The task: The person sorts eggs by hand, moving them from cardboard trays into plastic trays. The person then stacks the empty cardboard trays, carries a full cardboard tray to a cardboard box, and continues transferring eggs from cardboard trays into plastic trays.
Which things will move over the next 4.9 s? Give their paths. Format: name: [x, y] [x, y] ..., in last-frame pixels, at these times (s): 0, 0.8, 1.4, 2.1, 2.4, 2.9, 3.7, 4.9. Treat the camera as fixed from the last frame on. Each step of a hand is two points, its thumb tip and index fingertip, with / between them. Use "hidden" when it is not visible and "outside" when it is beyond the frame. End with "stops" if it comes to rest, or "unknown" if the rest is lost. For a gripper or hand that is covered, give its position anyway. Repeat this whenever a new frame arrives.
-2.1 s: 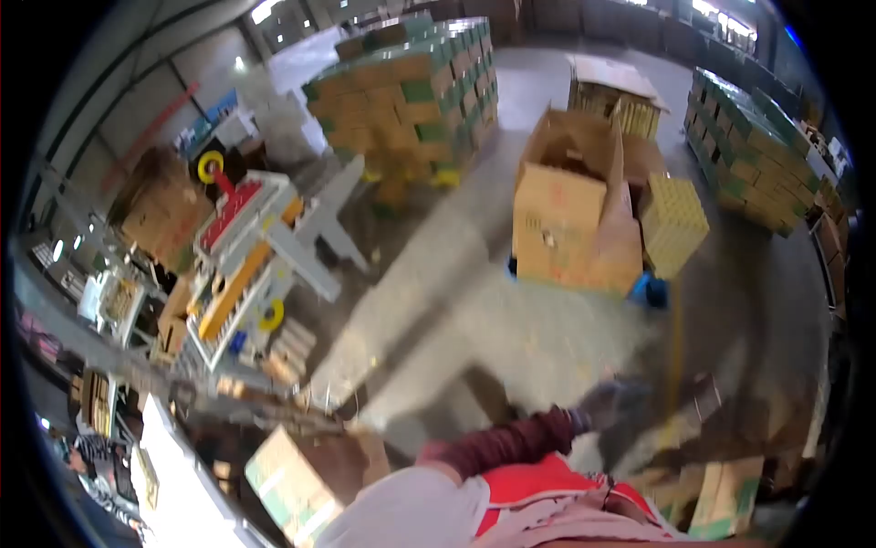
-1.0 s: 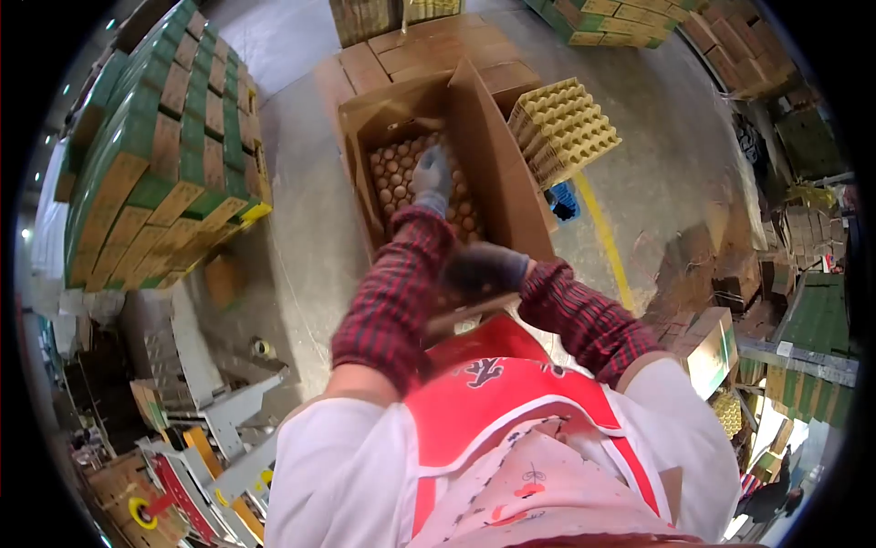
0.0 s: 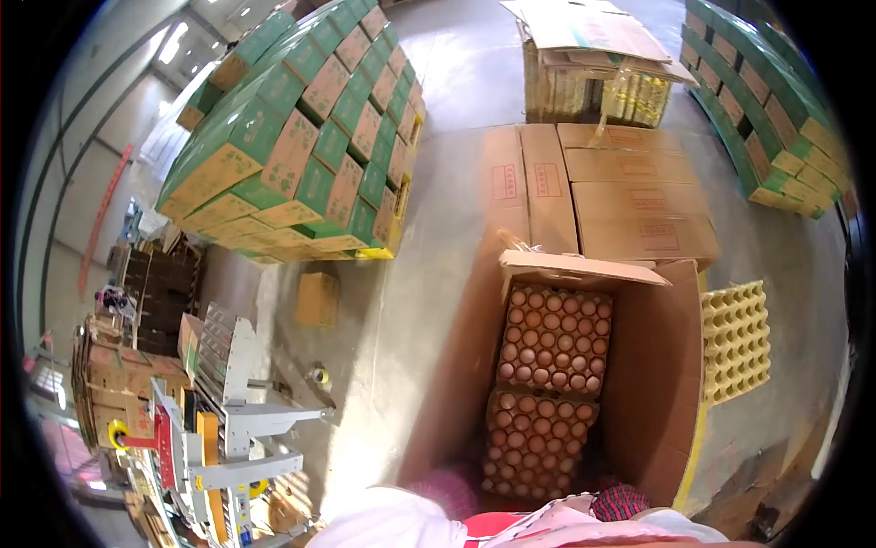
yellow cardboard egg tray: [538, 444] [525, 467] outside hidden hidden hidden hidden hidden
left hand: [536, 404]/[537, 410] [474, 435]/[496, 440] outside unknown
right hand: [575, 387]/[581, 389] [547, 398]/[555, 387] outside/[409, 541] unknown

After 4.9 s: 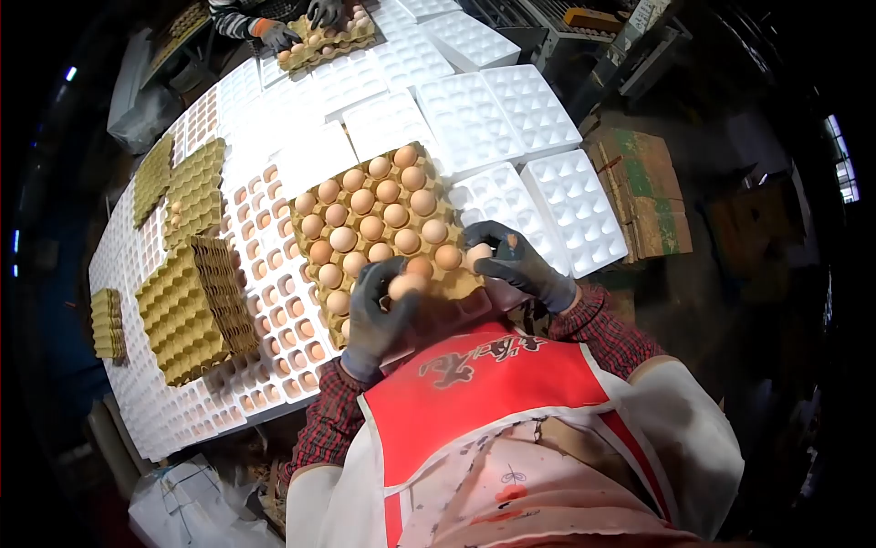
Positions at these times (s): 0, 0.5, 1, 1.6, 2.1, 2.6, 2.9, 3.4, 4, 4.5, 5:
handful of brown eggs: [408, 281] [379, 252] [409, 230] [514, 283] [495, 273] [495, 273] hidden hidden hidden hidden hidden
handful of brown eggs: [480, 255] [443, 229] [524, 251] [538, 265] [535, 260] [535, 260] [535, 260] [535, 260] hidden hidden hidden
handful of brown eggs: hidden hidden hidden hidden [395, 311] [368, 316] [360, 289] [372, 249] [574, 249] [586, 237] [588, 239]
handful of brown eggs: hidden hidden hidden hidden hidden [393, 303] [377, 277] [404, 221] [601, 253] [628, 241] [599, 227]
left hand: [419, 293]/[410, 269] [395, 259]/[387, 232] [418, 244]/[421, 224] [530, 289]/[529, 268] [533, 310]/[537, 293] [375, 332]/[369, 302] [370, 307]/[365, 280] [375, 267]/[381, 248] [576, 257]/[572, 233] [597, 235]/[602, 225] [573, 224]/[573, 205]
right hand: [467, 276]/[461, 251] [450, 234]/[436, 215] [525, 261]/[530, 241] [541, 250]/[543, 229] [576, 211]/[596, 195] [405, 324]/[395, 304] [398, 292]/[389, 272] [410, 245]/[408, 231] [583, 265]/[589, 245] [607, 231]/[610, 213] [590, 211]/[591, 194]

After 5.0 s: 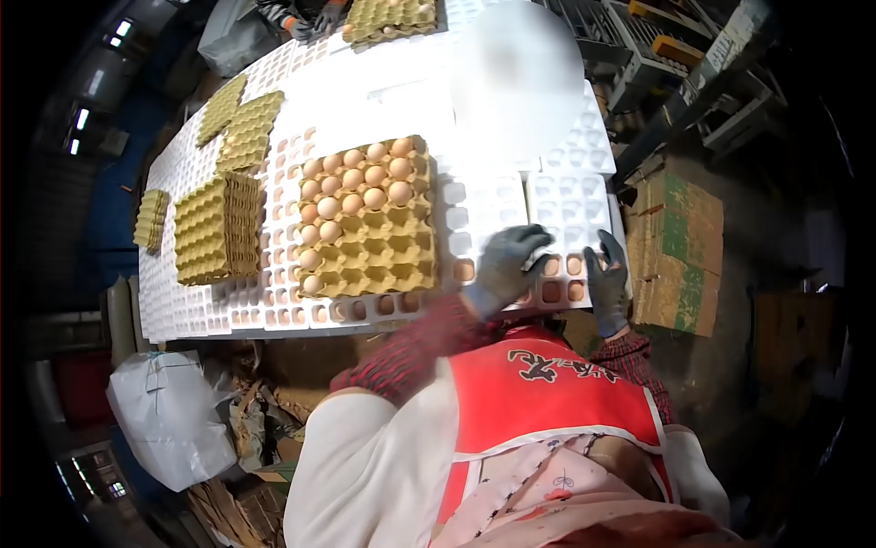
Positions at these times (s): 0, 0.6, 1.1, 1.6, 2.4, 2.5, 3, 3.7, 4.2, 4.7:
handful of brown eggs: [364, 200] [350, 175] [368, 147] [457, 191] [560, 211] [553, 220] [556, 214] stops
handful of brown eggs: [400, 181] [392, 164] [396, 146] [577, 234] [597, 217] stops
handful of brown eggs: hidden hidden hidden hidden [311, 273] [311, 273] [311, 275] [273, 247] [305, 232] [457, 242]
handful of brown eggs: hidden hidden hidden hidden hidden [354, 202] [358, 201] [337, 207] [383, 190] [494, 249]
left hand: [539, 257]/[545, 236] [365, 182]/[364, 170] [366, 148]/[373, 137] [463, 206]/[464, 176] [587, 215]/[585, 192] [577, 224]/[576, 201] [311, 298]/[306, 274] [266, 255]/[271, 229] [306, 245]/[305, 223] [448, 252]/[454, 227]
right hand: [580, 250]/[590, 232] [391, 171]/[394, 156] [399, 152]/[404, 136] [560, 239]/[576, 224] [588, 213]/[591, 192] [587, 210]/[593, 191] [344, 219]/[341, 201] [317, 212]/[318, 197] [356, 208]/[360, 199] [485, 233]/[490, 215]

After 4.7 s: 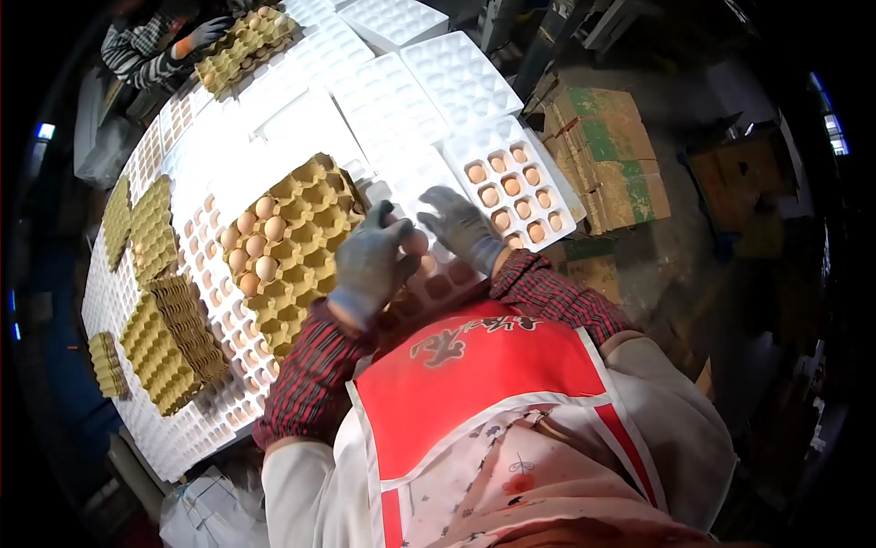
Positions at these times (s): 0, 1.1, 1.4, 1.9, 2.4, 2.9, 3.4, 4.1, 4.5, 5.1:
handful of brown eggs: [441, 230] [425, 213] hidden hidden hidden hidden hidden hidden hidden hidden
handful of brown eggs: hidden [250, 265] [252, 266] [227, 244] [226, 236] [216, 220] [453, 142] [476, 109] [457, 119] hidden
handful of brown eggs: hidden [267, 220] [261, 216] [247, 201] [237, 228] [472, 151] [515, 126] [509, 96] [482, 106] [460, 117]
left hand: [408, 256]/[403, 229] [379, 222]/[370, 200] [268, 280]/[252, 255] [229, 256]/[222, 235] [226, 237]/[225, 227] [218, 226]/[213, 210] [462, 156]/[463, 138] [497, 108]/[485, 88] [509, 199]/[504, 179] [257, 278]/[231, 284]
right hand: [429, 219]/[426, 199] [420, 209]/[415, 184] [270, 241]/[260, 226] [246, 207]/[246, 188] [247, 228]/[243, 209] [460, 160]/[467, 143] [497, 120]/[501, 105] [497, 95]/[498, 86] [485, 102]/[483, 96] [461, 117]/[471, 107]

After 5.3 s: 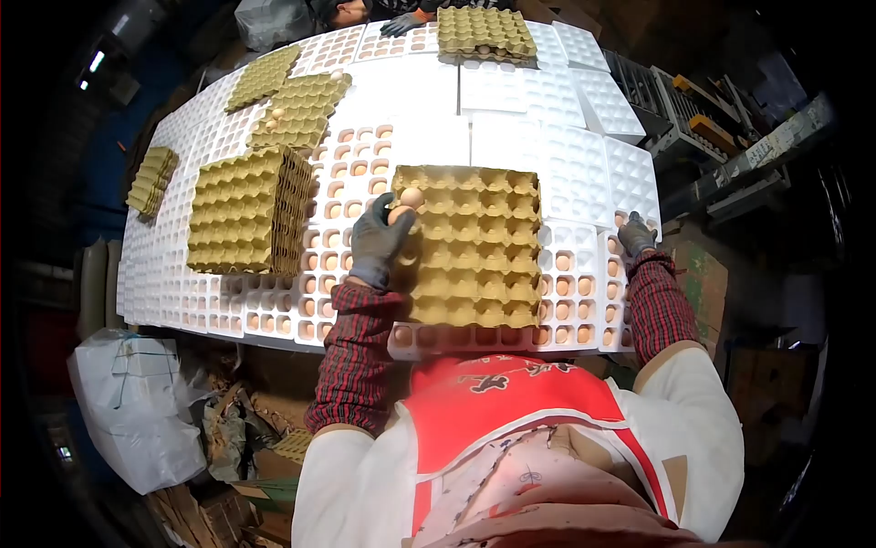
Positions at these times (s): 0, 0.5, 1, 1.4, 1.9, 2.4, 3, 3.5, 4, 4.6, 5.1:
yellow cardboard egg tray: [465, 247] [465, 247] [460, 247] [427, 188] [224, 210] [232, 206] stops
pair of brown eggs: [407, 205] [376, 176] [406, 154] [408, 158] stops
handful of brown eggs: hidden hidden hidden hidden hidden [464, 292] [490, 286] [498, 242] [564, 259] [564, 225] hidden
handful of brown eggs: hidden hidden hidden hidden hidden [512, 289] [527, 276] [535, 226] [594, 263] [610, 217] [595, 212]
left hand: [405, 208]/[394, 198] [377, 180]/[372, 164] [422, 156]/[422, 142] [348, 218]/[344, 195] [218, 249]/[219, 263] [382, 259]/[368, 238] [504, 292]/[507, 273] [501, 253]/[511, 234] [558, 270]/[567, 256] [581, 225]/[580, 209] [519, 228]/[521, 217]
right hand: [622, 226]/[632, 217] [599, 222]/[607, 212] [520, 268]/[539, 241] [496, 209]/[511, 183] [458, 219]/[467, 189] [527, 316]/[529, 291] [525, 283]/[523, 264] [532, 248]/[532, 238] [590, 268]/[600, 250] [600, 214]/[598, 202] [533, 234]/[531, 213]

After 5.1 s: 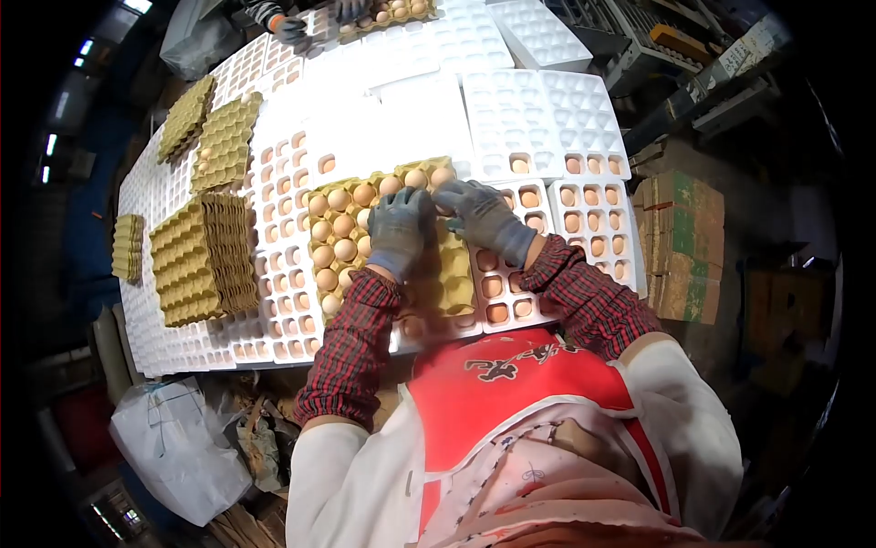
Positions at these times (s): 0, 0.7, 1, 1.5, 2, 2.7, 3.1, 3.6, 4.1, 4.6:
handful of brown eggs: [411, 216] [364, 211] [381, 182] [470, 159] [491, 135] [490, 140] [489, 144] [489, 144] [489, 144] hidden
handful of brown eggs: [446, 200] [450, 161] [406, 175] [544, 163] [526, 144] [508, 153] [525, 143] [525, 143] [525, 143] hidden
handful of brown eggs: hidden hidden hidden hidden hidden [364, 294] [354, 311] [337, 270] [368, 224] [563, 128]
handful of brown eggs: hidden hidden hidden hidden hidden [401, 277] [393, 294] [397, 240] [413, 185] [613, 131]
left hand: [431, 214]/[429, 203] [359, 222]/[366, 191] [389, 189]/[390, 179] [472, 168]/[473, 148] [505, 132]/[497, 122] [368, 190]/[364, 169] [371, 312]/[366, 288] [350, 272]/[350, 245] [369, 252]/[370, 238] [550, 146]/[554, 128]
right hand: [451, 216]/[442, 194] [432, 173]/[430, 159] [420, 185]/[422, 170] [547, 163]/[551, 147] [517, 132]/[516, 119] [479, 147]/[483, 141] [404, 314]/[399, 295] [395, 251]/[392, 231] [415, 196]/[424, 171] [596, 127]/[607, 113]

